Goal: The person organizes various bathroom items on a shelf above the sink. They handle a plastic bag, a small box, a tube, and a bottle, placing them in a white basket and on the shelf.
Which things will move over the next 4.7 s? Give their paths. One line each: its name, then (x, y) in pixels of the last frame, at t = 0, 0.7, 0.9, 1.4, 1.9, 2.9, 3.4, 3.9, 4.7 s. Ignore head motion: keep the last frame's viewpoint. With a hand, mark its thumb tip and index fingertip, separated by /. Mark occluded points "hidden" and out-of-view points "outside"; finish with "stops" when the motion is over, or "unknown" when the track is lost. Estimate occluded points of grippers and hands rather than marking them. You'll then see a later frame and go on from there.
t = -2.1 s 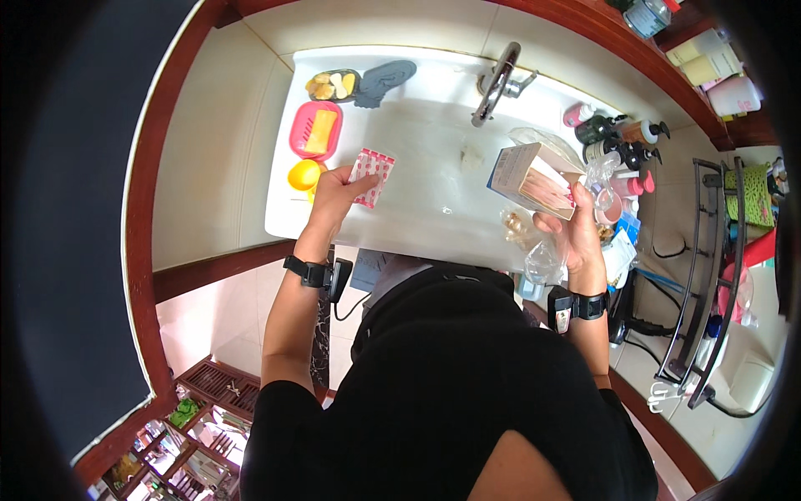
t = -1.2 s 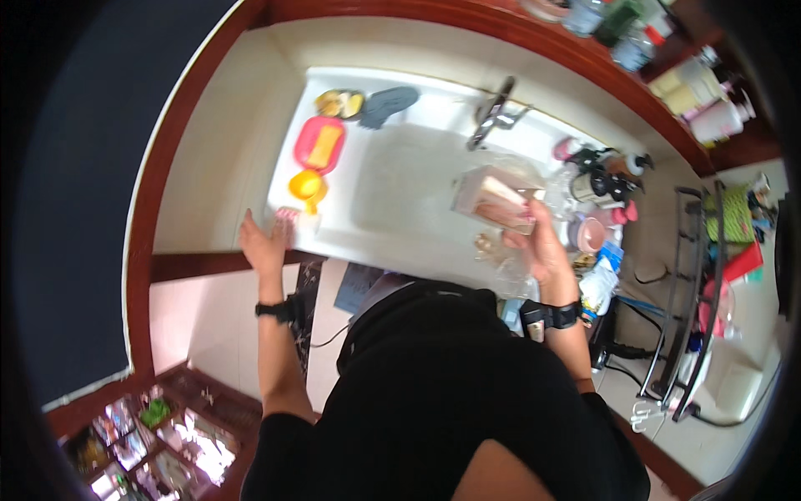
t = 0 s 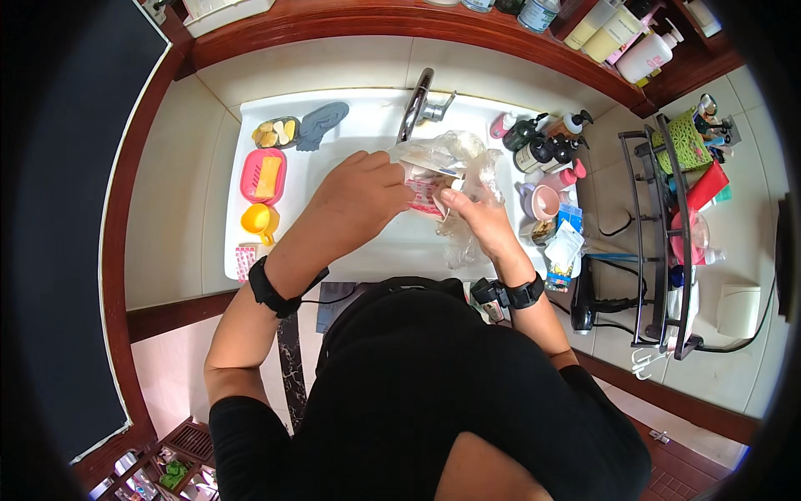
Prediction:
small open cardboard box: (429, 188) (431, 174) (435, 182) (427, 216) (427, 233) (428, 190) (430, 176) (428, 170) (386, 156)
clear plastic bag of cotton swabs: (463, 235) (454, 236) (455, 237) (470, 256) (478, 250) (473, 233) (462, 221) (452, 216) (435, 213)
small clear plastic pouch: (441, 150) (447, 145) (443, 147) (439, 167) (396, 158) (405, 181) (423, 183) hidden hidden
left hand: (399, 206)/(405, 197) (402, 170)/(404, 164) (409, 197)/(423, 193) (411, 168)/(420, 141) (374, 153)/(382, 154) (368, 206)/(384, 189) (402, 202)/(413, 190) (410, 192)/(427, 178) (375, 178)/(384, 140)
right hand: (439, 195)/(459, 154) (453, 170)/(471, 169) (455, 174)/(469, 172) (450, 199)/(443, 181) (460, 227)/(427, 179) (445, 202)/(447, 151) (436, 186)/(453, 145) (427, 186)/(434, 148) (417, 146)/(408, 148)

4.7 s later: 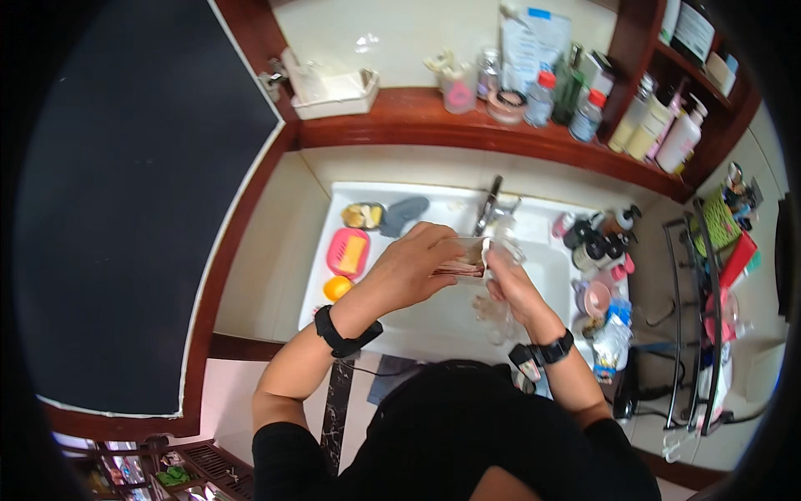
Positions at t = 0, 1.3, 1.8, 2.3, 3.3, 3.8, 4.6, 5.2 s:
small open cardboard box: (461, 257) (328, 79) (331, 79) (343, 76) stops
clear plastic bag of cotton swabs: (496, 307) (508, 323) (509, 325) (511, 325) (511, 322) (506, 294) (461, 255) (469, 262)
left hand: (450, 274)/(460, 244) (330, 76)/(307, 60) (332, 75)/(319, 71) (356, 91)/(335, 71) (358, 97)/(326, 78) (385, 151)/(371, 132) (441, 236)/(450, 234) (423, 265)/(420, 222)
right hand: (486, 249)/(479, 248) (521, 268)/(506, 267) (520, 273)/(505, 270) (529, 271)/(515, 269) (532, 271)/(515, 269) (551, 231)/(521, 232) (466, 290)/(476, 241) (500, 288)/(493, 273)

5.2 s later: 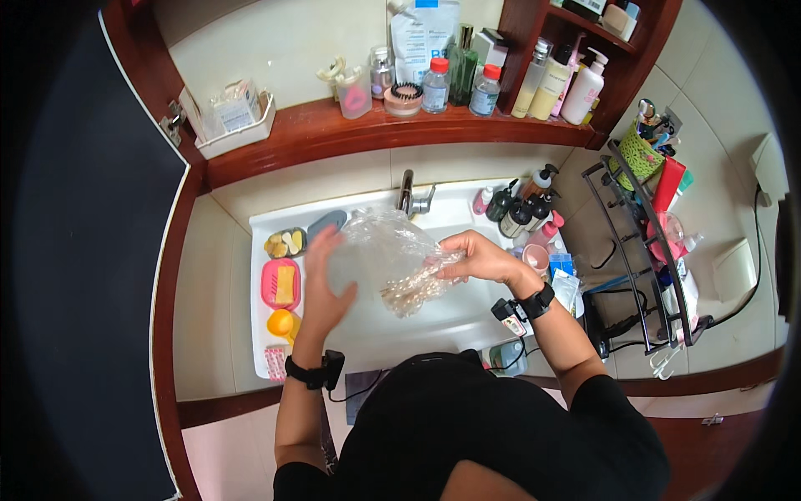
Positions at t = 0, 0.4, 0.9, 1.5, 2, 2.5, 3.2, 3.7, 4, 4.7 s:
clear plastic bag of cotton swabs: (398, 261) (402, 282) (409, 242) (414, 249) (391, 233) (374, 200) (171, 100) (194, 87) (194, 103) (201, 101)
left hand: (354, 276)/(340, 235) (380, 264)/(379, 250) (386, 273)/(384, 263) (394, 238)/(392, 230) (343, 224)/(365, 212) (349, 241)/(342, 233) (193, 108)/(177, 110) (204, 97)/(185, 101) (209, 109)/(193, 123) (213, 134)/(213, 109)
right hand: (437, 277)/(425, 264) (439, 272)/(419, 254) (439, 237)/(425, 230) (441, 243)/(430, 234) (424, 218)/(416, 210) (372, 240)/(366, 228) (379, 252)/(379, 207) (411, 270)/(411, 230) (414, 279)/(412, 239) (456, 273)/(453, 230)

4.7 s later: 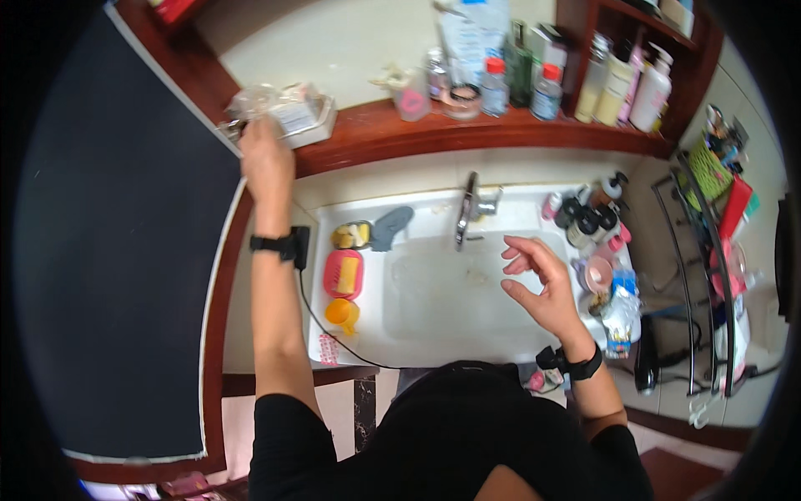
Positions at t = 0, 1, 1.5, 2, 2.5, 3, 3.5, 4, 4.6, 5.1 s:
clear cup of sachets: (597, 304) (597, 304) (591, 302) (582, 295) (561, 254) (534, 236) (531, 230) (530, 228) (508, 217) (449, 225)
left hand: (269, 138)/(266, 114) (464, 288)/(469, 278) (437, 284)/(440, 275) (520, 293)/(527, 273) (543, 241)/(546, 207) (529, 233)/(522, 199) (503, 207)/(507, 190) (517, 216)/(515, 193) (518, 253)/(475, 177) (453, 251)/(420, 183)
right hand: (505, 288)/(504, 244) (594, 396)/(587, 387) (581, 318)/(606, 293) (574, 317)/(597, 281) (551, 286)/(579, 230) (523, 261)/(550, 211) (519, 256)/(547, 204) (517, 255)/(548, 203) (490, 240)/(517, 199) (452, 256)/(482, 196)

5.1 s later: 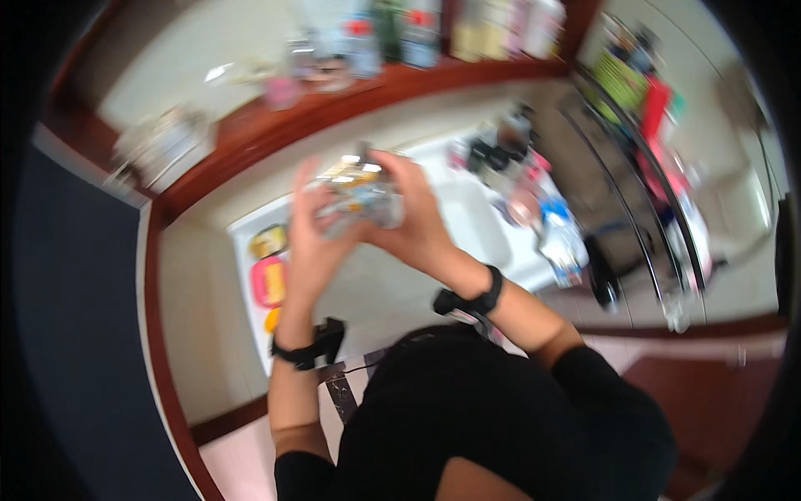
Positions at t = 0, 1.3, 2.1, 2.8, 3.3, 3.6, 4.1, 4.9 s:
pink patterned packet with white back: (281, 352) (281, 352) (281, 352) (303, 309) (237, 113) (226, 136) (268, 100) (273, 132)
clear cup of sachets: (357, 194) (481, 201) (449, 199) (433, 200) (435, 205) (451, 207) (431, 209) (426, 210)
left hand: (366, 219)/(319, 158) (348, 284)/(345, 275) (319, 330)/(319, 325) (288, 320)/(291, 308) (237, 132)/(229, 115) (243, 107)/(246, 110) (268, 104)/(268, 97) (260, 139)/(262, 121)
right hand: (366, 224)/(381, 155) (471, 216)/(503, 165) (440, 215)/(467, 159) (428, 223)/(452, 159) (426, 233)/(454, 163) (441, 236)/(472, 170) (423, 237)/(444, 169) (419, 239)/(438, 173)

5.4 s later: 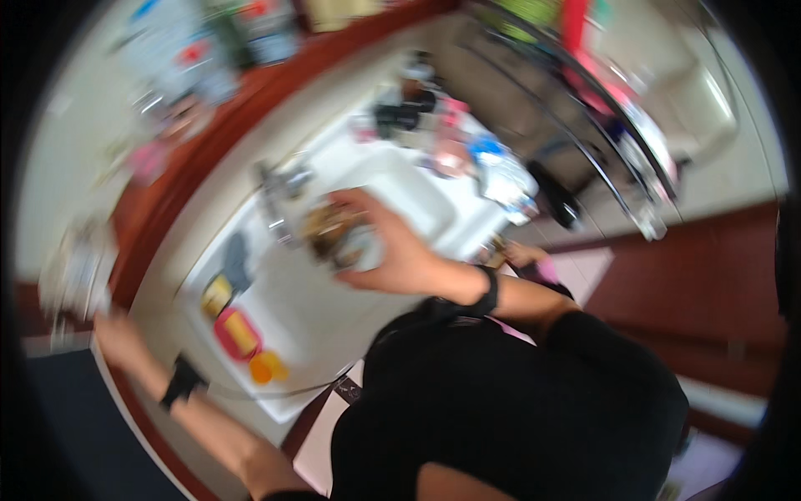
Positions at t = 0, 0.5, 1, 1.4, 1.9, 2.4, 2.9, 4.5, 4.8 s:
pink patterned packet with white back: (128, 240) (109, 261) (164, 197) (200, 149) (246, 142) (187, 199) (164, 218) (159, 251) (164, 278)
clear cup of sachets: (340, 234) (340, 260) (338, 247) (323, 242) (331, 185) (245, 180) (221, 190) (134, 157) (131, 159)
frosted cup with pink item inside: (145, 160) (145, 160) (145, 160) (145, 160) (145, 160) (148, 142) (121, 193) (110, 201) (110, 201)
left hand: (116, 293)/(111, 298) (116, 261)/(103, 253) (172, 212)/(160, 195) (209, 176)/(196, 149) (253, 158)/(253, 139) (165, 173)/(159, 178) (140, 187)/(131, 204) (133, 222)/(119, 244) (135, 247)/(130, 263)
right hand: (348, 271)/(339, 194) (347, 292)/(340, 227) (341, 277)/(328, 213) (333, 272)/(313, 197) (336, 220)/(332, 133) (250, 215)/(236, 127) (227, 224)/(204, 143) (147, 178)/(139, 131) (159, 156)/(151, 133)

